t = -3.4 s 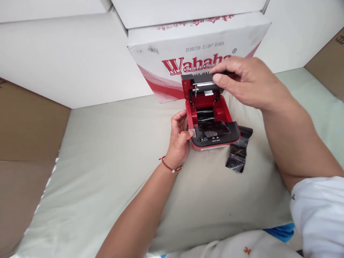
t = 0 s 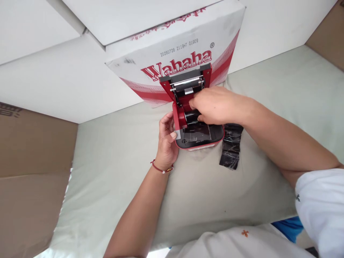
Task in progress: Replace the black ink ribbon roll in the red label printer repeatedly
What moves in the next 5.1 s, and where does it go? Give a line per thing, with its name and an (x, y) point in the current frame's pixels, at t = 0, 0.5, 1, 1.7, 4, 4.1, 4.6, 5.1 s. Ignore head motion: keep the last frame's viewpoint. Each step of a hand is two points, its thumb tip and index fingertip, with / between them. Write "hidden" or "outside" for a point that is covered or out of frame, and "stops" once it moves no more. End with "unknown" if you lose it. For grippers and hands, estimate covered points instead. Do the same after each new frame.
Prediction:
black ink ribbon roll: (233, 130) (233, 130) (233, 129) (194, 114) hidden hidden hidden hidden
left hand: (175, 133)/(173, 114) (175, 132)/(173, 114) (175, 133)/(173, 114) (182, 156)/(169, 131) (176, 136)/(165, 112) (177, 135)/(162, 111) (178, 134)/(170, 115) (178, 133)/(173, 116)

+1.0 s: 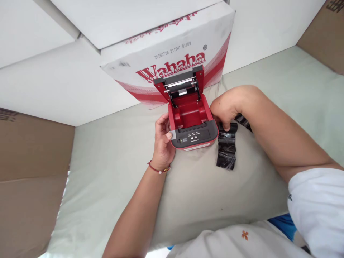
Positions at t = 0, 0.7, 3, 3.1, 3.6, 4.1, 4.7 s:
black ink ribbon roll: (228, 128) (186, 115) hidden hidden hidden hidden (189, 116)
left hand: (170, 133)/(169, 115) (178, 156)/(164, 131) (171, 136)/(160, 113) (173, 135)/(158, 112) (173, 134)/(166, 116) (174, 134)/(168, 117) (174, 133)/(169, 117)
right hand: (209, 114)/(210, 110) (192, 114)/(187, 114) unknown

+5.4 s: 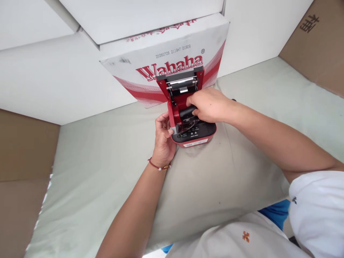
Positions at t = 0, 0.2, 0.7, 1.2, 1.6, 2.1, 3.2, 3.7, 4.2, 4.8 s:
black ink ribbon roll: hidden hidden (239, 126) (239, 126) (225, 109) (229, 101) (186, 115) (186, 115) hidden hidden
black ink ribbon roll: (188, 113) (188, 114) (185, 106) (228, 144) stops
left hand: (172, 128)/(168, 115) (173, 128)/(168, 115) (173, 128)/(168, 115) (173, 129)/(168, 115) (173, 128)/(168, 115) (172, 128)/(167, 115) (168, 129)/(163, 116) (193, 145)/(195, 138) (182, 143)/(176, 125) (173, 131)/(157, 117)
right hand: (196, 111)/(191, 110) (195, 114)/(191, 111) (191, 109)/(185, 109) (231, 121)/(226, 121) (226, 111)/(217, 107) (230, 106)/(217, 100) (178, 103)/(173, 108) (186, 90)/(179, 88) (192, 130)/(189, 119) (197, 133)/(189, 121)

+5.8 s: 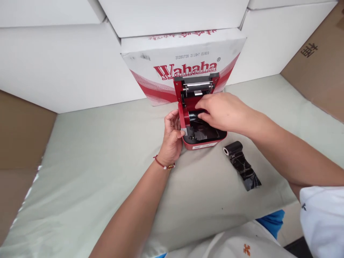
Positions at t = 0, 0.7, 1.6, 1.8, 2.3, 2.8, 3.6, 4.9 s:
black ink ribbon roll: (198, 117) (249, 106) (237, 148) (236, 149) (243, 145) stops
black ink ribbon roll: (233, 149) (233, 149) (233, 149) (233, 149) (246, 121) (206, 108) (195, 118) (195, 118)
left hand: (186, 131)/(177, 112) (185, 131)/(179, 113) (186, 124)/(172, 115) (188, 125)/(175, 114) (188, 128)/(177, 114) (187, 128)/(179, 113) (184, 130)/(176, 115) (206, 148)/(212, 144)
right hand: (200, 113)/(199, 115) (247, 110)/(244, 106) (234, 148)/(229, 142) (232, 151)/(226, 143) (239, 133)/(231, 123) (203, 111)/(199, 103) (213, 144)/(200, 138) (211, 125)/(202, 121)

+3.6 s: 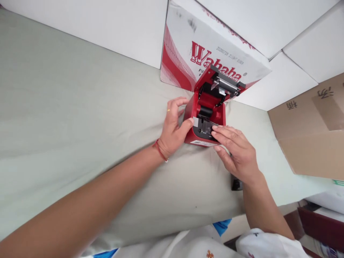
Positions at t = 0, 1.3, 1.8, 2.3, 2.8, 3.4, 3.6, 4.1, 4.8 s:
black ink ribbon roll: (205, 113) (205, 113) (205, 113) (205, 113) (205, 113) (205, 113) (205, 113) (206, 115) (260, 145)
left hand: (193, 122)/(190, 103) (204, 147)/(215, 145) (197, 130)/(206, 111) (194, 121)/(185, 94) (196, 121)/(188, 98) (196, 123)/(187, 95) (196, 122)/(190, 99) (196, 122)/(191, 103) (194, 121)/(191, 103)
right hand: (216, 146)/(210, 136) (224, 128)/(213, 121) (219, 133)/(212, 121) (217, 147)/(209, 136) (218, 145)/(210, 137) (218, 144)/(209, 138) (228, 132)/(215, 129) (206, 118)/(204, 113) (254, 142)/(252, 141)

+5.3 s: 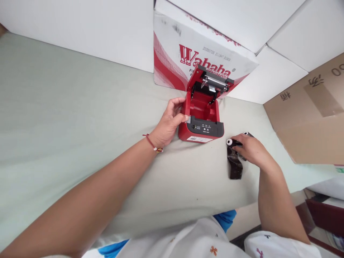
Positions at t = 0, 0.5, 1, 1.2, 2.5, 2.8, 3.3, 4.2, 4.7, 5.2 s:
black ink ribbon roll: (234, 143) (227, 130) (206, 107) (200, 105) hidden hidden hidden hidden hidden (200, 111)
left hand: (189, 118)/(185, 102) (189, 117)/(185, 102) (188, 117)/(184, 102) (188, 117)/(185, 102) (198, 143)/(208, 139) (201, 146)/(210, 135) (188, 122)/(197, 107) (185, 118)/(180, 98) (185, 118)/(178, 90) (187, 120)/(183, 97)
right hand: (235, 147)/(229, 142) (229, 133)/(220, 129) (211, 111)/(200, 109) (206, 110)/(197, 109) (223, 109)/(212, 103) (214, 120)/(207, 116) (216, 123)/(207, 117) (204, 139)/(198, 132) (202, 140)/(196, 133) (208, 135)/(199, 134)

